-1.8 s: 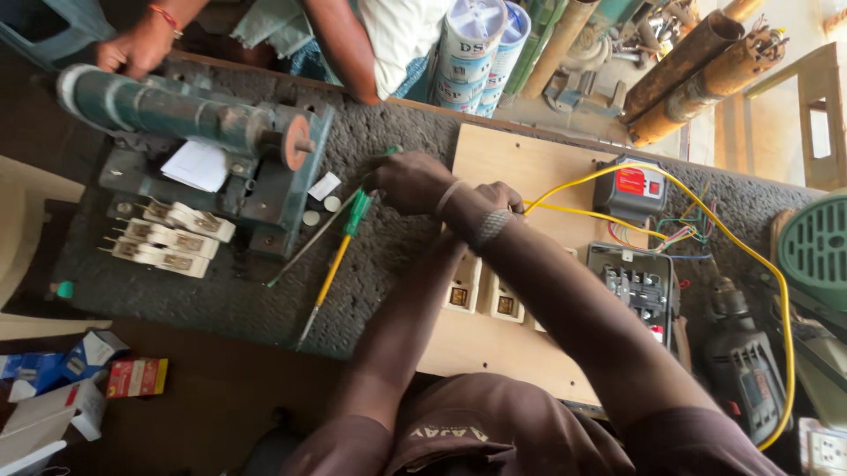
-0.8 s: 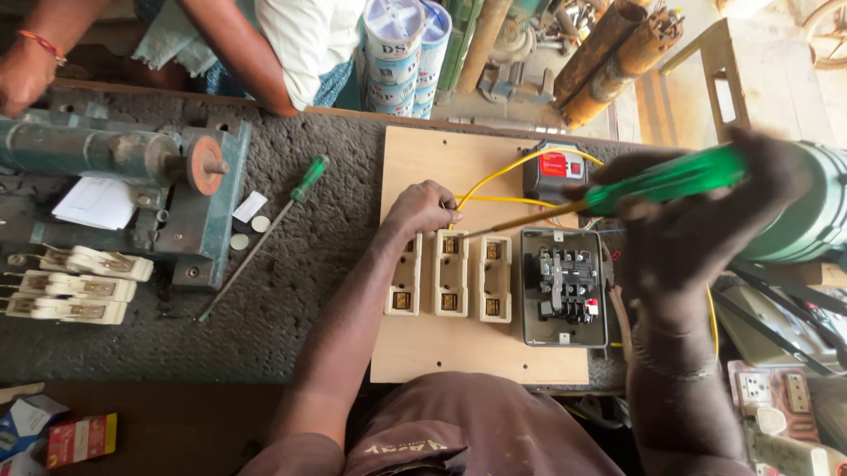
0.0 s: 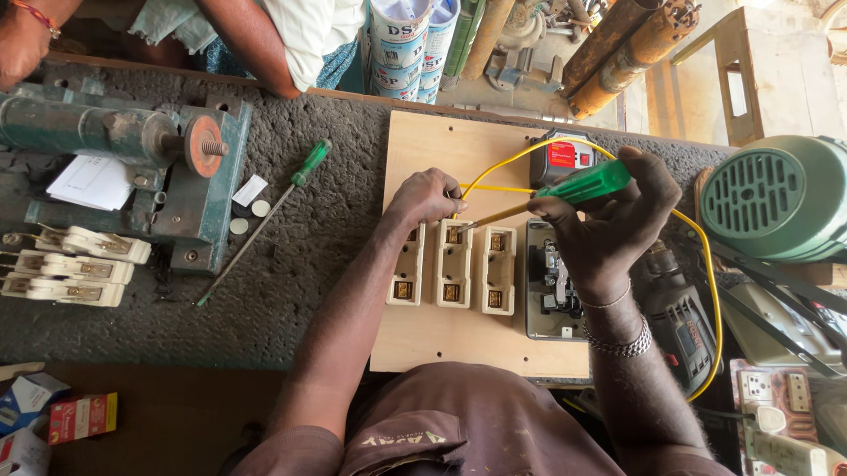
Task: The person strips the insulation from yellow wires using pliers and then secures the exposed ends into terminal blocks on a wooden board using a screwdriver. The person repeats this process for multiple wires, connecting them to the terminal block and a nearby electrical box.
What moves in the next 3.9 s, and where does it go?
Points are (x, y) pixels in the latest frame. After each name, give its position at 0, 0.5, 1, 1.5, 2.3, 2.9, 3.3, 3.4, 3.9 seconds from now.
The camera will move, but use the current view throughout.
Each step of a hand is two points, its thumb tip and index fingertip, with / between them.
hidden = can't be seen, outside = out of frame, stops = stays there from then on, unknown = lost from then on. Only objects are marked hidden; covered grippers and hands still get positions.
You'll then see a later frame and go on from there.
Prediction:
green-handled screwdriver with yellow shaft: (543, 200) (538, 199) (517, 192) (514, 193) (500, 190) (503, 188) (504, 195) (516, 192) (504, 189)
long yellow wire: (678, 214) (674, 209) (669, 204) stops
right hand: (537, 211)/(629, 163) (531, 210)/(623, 161) (529, 196)/(582, 143) (502, 194)/(532, 164) (501, 190)/(559, 140) (507, 194)/(563, 149) (500, 192)/(555, 157) (497, 192)/(558, 155) (500, 196)/(548, 154)

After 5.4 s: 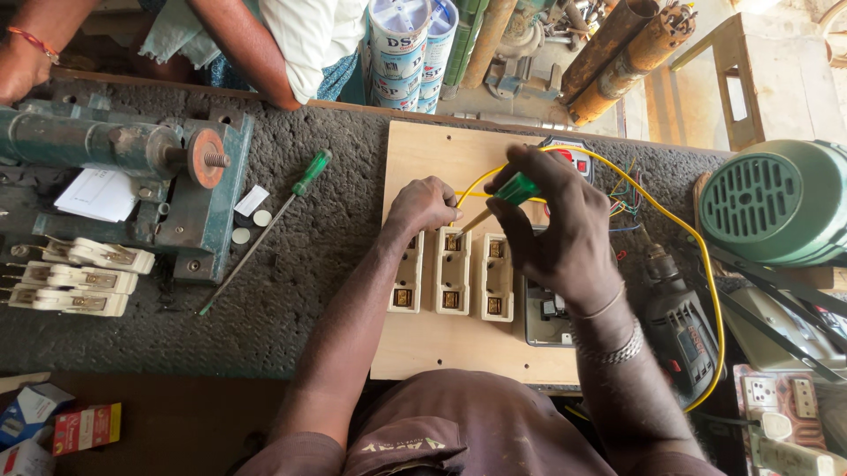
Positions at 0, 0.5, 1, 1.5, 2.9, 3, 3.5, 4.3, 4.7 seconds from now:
green-handled screwdriver with yellow shaft: (500, 198) (508, 189) (502, 200) (507, 194) (539, 203) (540, 202) (519, 209) (501, 205) (515, 210)
left hand: (459, 217)/(452, 214) (460, 217)/(453, 214) (459, 218)/(452, 215) (460, 218)/(452, 214) (466, 236)/(451, 217) (466, 237)/(451, 218) (465, 229)/(451, 217) (461, 214)/(452, 211) unknown
right hand: (496, 202)/(517, 156) (488, 195)/(522, 145) (496, 202)/(508, 156) (495, 201)/(519, 152) (513, 199)/(582, 151) (514, 200)/(583, 151) (514, 212)/(566, 154) (498, 213)/(552, 166) (494, 210)/(555, 160)

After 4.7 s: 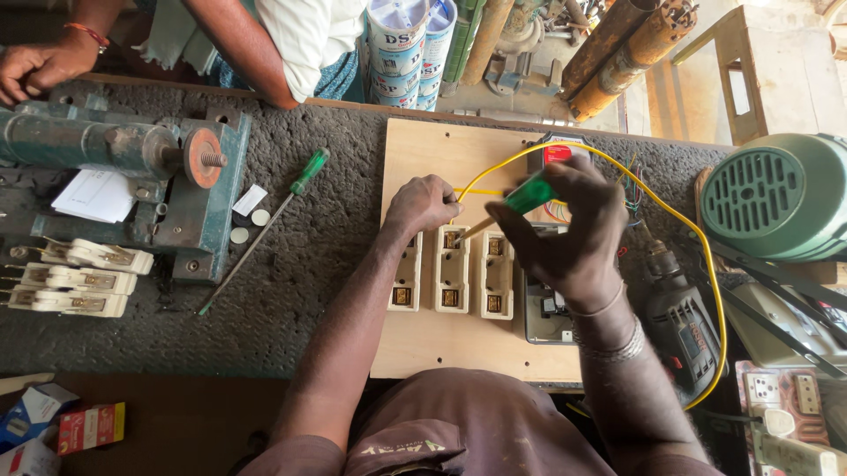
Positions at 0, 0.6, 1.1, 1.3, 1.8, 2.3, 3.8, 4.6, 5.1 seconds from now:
green-handled screwdriver with yellow shaft: (510, 206) (492, 207) (493, 201) (501, 207) (500, 200) (490, 204) (488, 215) (520, 241) (501, 221)
right hand: (489, 206)/(549, 154) (484, 206)/(548, 168) (495, 210)/(519, 163) (488, 202)/(533, 163) (492, 199)/(514, 161) (493, 215)/(505, 161) (493, 221)/(506, 176) (522, 273)/(527, 266) (536, 167)/(534, 211)

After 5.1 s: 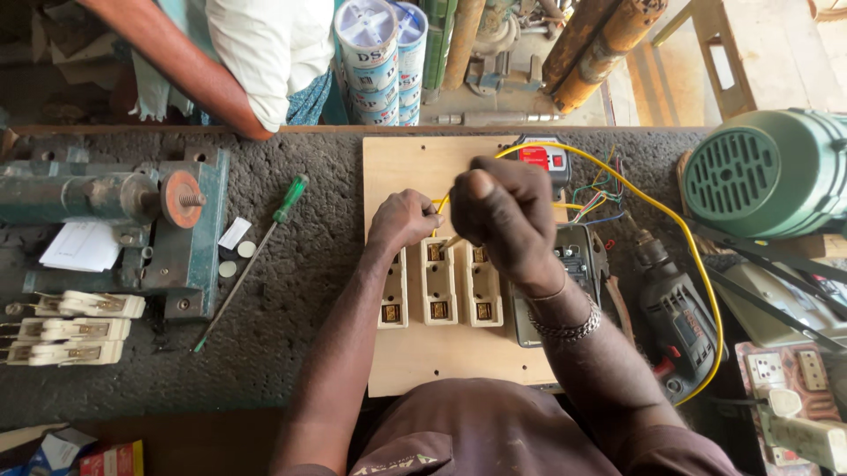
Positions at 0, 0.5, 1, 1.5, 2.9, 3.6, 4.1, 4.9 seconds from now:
green-handled screwdriver with yellow shaft: (463, 235) (480, 230) (468, 233) (457, 237) (435, 242) stops
left hand: (441, 219)/(432, 222) (449, 247)/(454, 234) (448, 250)/(449, 238) (446, 250)/(446, 240) (436, 255)/(441, 247) (437, 253)/(441, 247) (434, 250)/(441, 245) (438, 229)/(432, 220)
right hand: (488, 180)/(496, 221) (524, 174)/(525, 203) (499, 160)/(503, 193) (489, 176)/(494, 207) (482, 198)/(505, 208) (486, 192)/(504, 211) (488, 190)/(502, 212) (469, 189)/(456, 191)

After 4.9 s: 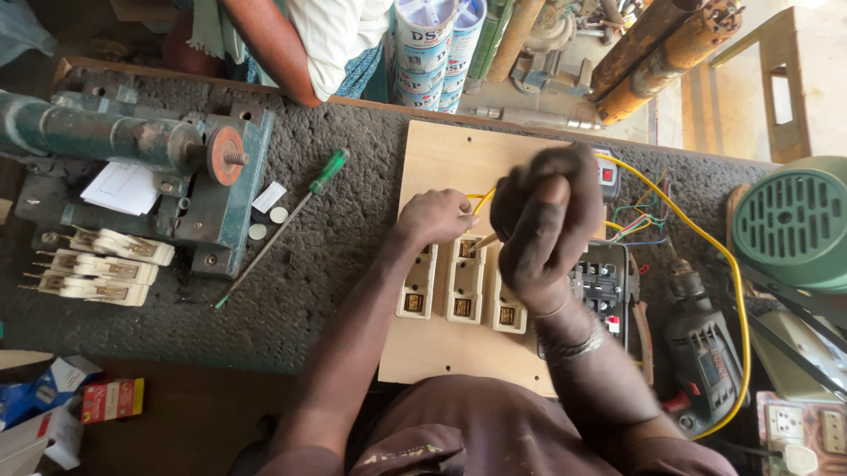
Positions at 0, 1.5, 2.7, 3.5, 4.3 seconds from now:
green-handled screwdriver with yellow shaft: (494, 238) (489, 250) (502, 237) (502, 237) (542, 227)
left hand: (473, 224)/(467, 214) (478, 225)/(469, 220) (480, 224)/(471, 218) (483, 222)/(472, 214) (492, 234)/(469, 219)
right hand: (548, 195)/(524, 193) (561, 210)/(539, 243) (586, 200)/(552, 225) (589, 190)/(557, 215) (655, 166)/(601, 189)

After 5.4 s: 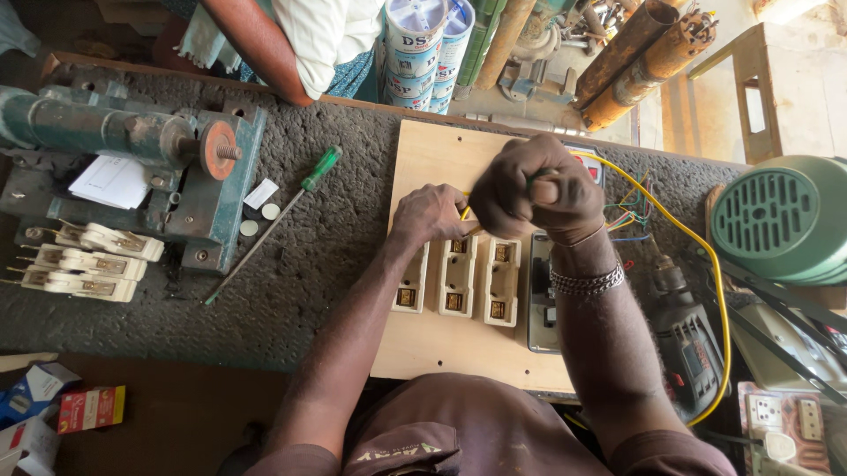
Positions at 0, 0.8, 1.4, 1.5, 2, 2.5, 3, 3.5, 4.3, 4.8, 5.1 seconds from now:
green-handled screwdriver with yellow shaft: (510, 209) (487, 189) (484, 188) (466, 189) (470, 214) (493, 210) (496, 232) (813, 309) (627, 369) (612, 374) (612, 374)
long yellow wire: (675, 221) (664, 214) (657, 212) (654, 208) (657, 209) (673, 222) (674, 221) (695, 237) (700, 234) (691, 227) (702, 229)
left hand: (480, 232)/(462, 218) (476, 232)/(458, 218) (478, 232)/(456, 217) (481, 230)/(461, 214) (480, 232)/(460, 213) (472, 235)/(454, 211) (466, 216)/(466, 213) (462, 214)/(457, 207) (471, 216)/(460, 199) (469, 218)/(453, 205) (457, 214)/(433, 172)
right hand: (558, 182)/(537, 208) (537, 178)/(523, 203) (514, 195)/(513, 211) (515, 181)/(511, 203) (544, 188)/(513, 209) (498, 197)/(498, 222) (519, 198)/(510, 214) outside (613, 356)/(626, 353) (492, 198)/(499, 183) (514, 216)/(518, 216)

